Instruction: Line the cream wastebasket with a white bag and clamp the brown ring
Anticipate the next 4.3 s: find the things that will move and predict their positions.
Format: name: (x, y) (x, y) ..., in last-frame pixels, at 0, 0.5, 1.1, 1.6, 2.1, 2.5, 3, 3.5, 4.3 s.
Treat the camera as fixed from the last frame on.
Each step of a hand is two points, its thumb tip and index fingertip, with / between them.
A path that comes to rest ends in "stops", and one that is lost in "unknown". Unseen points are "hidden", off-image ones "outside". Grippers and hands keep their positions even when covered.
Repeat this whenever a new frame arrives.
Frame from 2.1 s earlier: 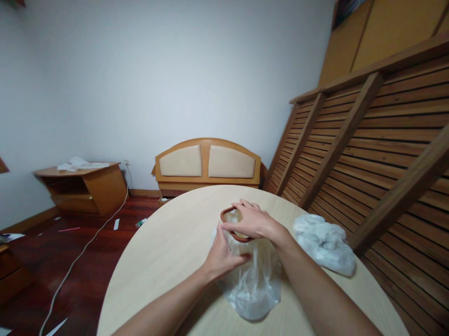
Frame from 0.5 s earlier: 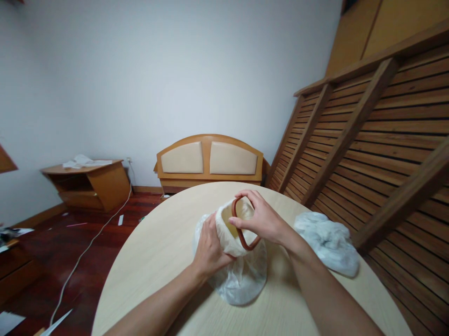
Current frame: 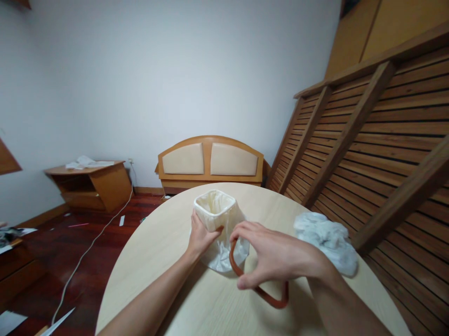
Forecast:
cream wastebasket: (219, 224) (208, 218) (210, 218) (230, 237) stops
brown ring: (258, 273) (237, 309) (242, 310) stops
white plastic bag: (224, 241) (215, 226) (216, 224) (227, 215) (232, 214) (233, 216) (234, 213) (231, 215) (249, 229)
right hand: (241, 286)/(230, 246) outside/(215, 286) (232, 244)/(229, 243) (240, 207)/(239, 210) (253, 193)/(252, 196) (255, 193)/(252, 196) (266, 189)/(264, 191) (257, 219)/(265, 224) (259, 199)/(254, 193)

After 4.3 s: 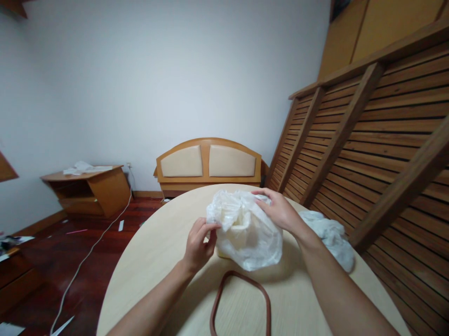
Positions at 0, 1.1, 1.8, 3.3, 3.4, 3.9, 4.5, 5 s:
white plastic bag: (246, 229) (254, 219) (257, 267) (231, 249) (231, 233) (180, 204) (174, 222) (169, 229)
white bag with paper scraps: (330, 239) (330, 239) (330, 239) (330, 239) (330, 239) (330, 239) (299, 237) (286, 242)
left hand: (214, 230)/(221, 227) (204, 246)/(207, 236) (243, 308)/(240, 311) (211, 245)/(209, 223) (212, 256)/(198, 214) (179, 210)/(163, 197) (179, 227)/(177, 225) (209, 228)/(206, 209)
right hand: (255, 200)/(250, 194) (314, 181)/(306, 175) (236, 239)/(244, 197) (233, 238)/(221, 200) (235, 223)/(227, 194) (260, 204)/(256, 191) (298, 227)/(289, 211) (285, 208)/(277, 210)

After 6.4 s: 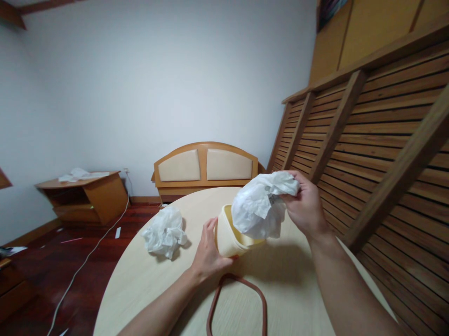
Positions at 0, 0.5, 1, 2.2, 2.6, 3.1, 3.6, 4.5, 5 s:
cream wastebasket: (232, 238) (235, 258) (238, 256) (243, 257) stops
white bag with paper scraps: (261, 205) (241, 222) (226, 219) (230, 213) (229, 212) (231, 213) (229, 211) (244, 216) (238, 221)
left hand: (234, 257)/(218, 218) (238, 268)/(222, 223) (234, 264)/(226, 229) (221, 233)/(208, 213) (223, 233)/(212, 215) (227, 236)/(214, 216) (222, 232)/(214, 216) (222, 236)/(232, 227) (224, 238)/(230, 238)
right hand: (267, 188)/(272, 178) (252, 211)/(241, 194) (239, 218)/(238, 197) (242, 230)/(236, 197) (249, 218)/(239, 202) (247, 226)/(240, 212) (245, 235)/(234, 208) (250, 228)/(239, 208) (246, 216)/(245, 214)

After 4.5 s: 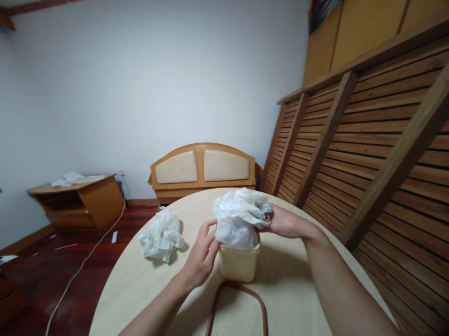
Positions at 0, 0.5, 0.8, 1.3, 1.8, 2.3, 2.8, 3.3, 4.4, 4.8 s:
white bag with paper scraps: (240, 217) (234, 222) (238, 217) (236, 219) (239, 225) (244, 242) (238, 226) (237, 229) (232, 246) (232, 238)
left hand: (218, 238)/(228, 229) (220, 240)/(226, 240) (221, 242)/(223, 221) (221, 242)/(227, 226) (197, 234)/(200, 228) (230, 260)/(222, 234) (207, 228)/(211, 222) (202, 229)/(207, 218) (216, 248)/(221, 245) (219, 255)/(225, 255)
right hand: (246, 230)/(235, 209) (242, 217)/(242, 215) (246, 197)/(247, 200) (241, 219)/(248, 217) (265, 191)/(259, 187) (248, 213)/(254, 223) (254, 198)/(256, 197) (248, 202)/(244, 202) (251, 254)/(250, 244) (257, 241)/(249, 242)

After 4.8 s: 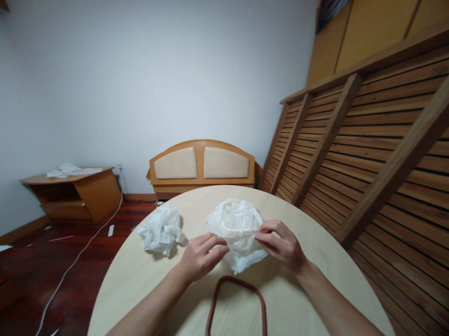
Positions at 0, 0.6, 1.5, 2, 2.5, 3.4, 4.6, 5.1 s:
cream wastebasket: (237, 238) (237, 238) (237, 238) (237, 238) (237, 238) (235, 241) (239, 254) (236, 255)
white bag with paper scraps: (236, 233) (235, 233) (237, 233) (234, 233) (234, 233) (234, 239) (239, 254) (237, 254)
left hand: (223, 249)/(229, 249) (219, 236)/(222, 223) (228, 244)/(225, 244) (214, 247)/(216, 248) (221, 239)/(223, 218) (213, 233)/(220, 223) (227, 258)/(228, 226) (214, 226)/(211, 221)
right hand: (261, 237)/(254, 237) (251, 239)/(248, 232) (245, 243)/(243, 245) (247, 239)/(245, 229) (250, 234)/(247, 222) (251, 245)/(246, 241) (254, 225)/(245, 218) (254, 225)/(252, 224)

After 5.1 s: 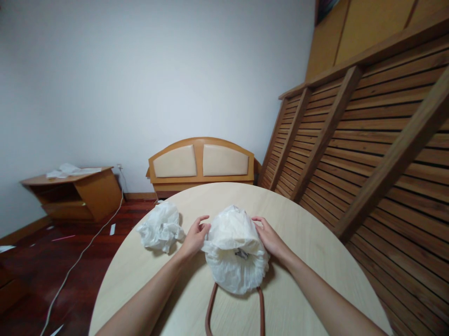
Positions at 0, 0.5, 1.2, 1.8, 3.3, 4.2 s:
cream wastebasket: (235, 250) (235, 250) (235, 250) (232, 249) (217, 235) (231, 239)
white bag with paper scraps: (235, 249) (234, 250) (233, 249) (231, 251) (214, 235) (229, 246)
left hand: (212, 222)/(210, 217) (200, 218)/(203, 216) (217, 231)/(219, 231) (214, 221)/(214, 226) (193, 211)/(196, 205) (217, 227)/(216, 224)
right hand: (252, 220)/(250, 220) (259, 219)/(257, 223) (250, 232)/(254, 239) (257, 216)/(256, 228) (230, 259)/(221, 259) (241, 241)/(253, 205)

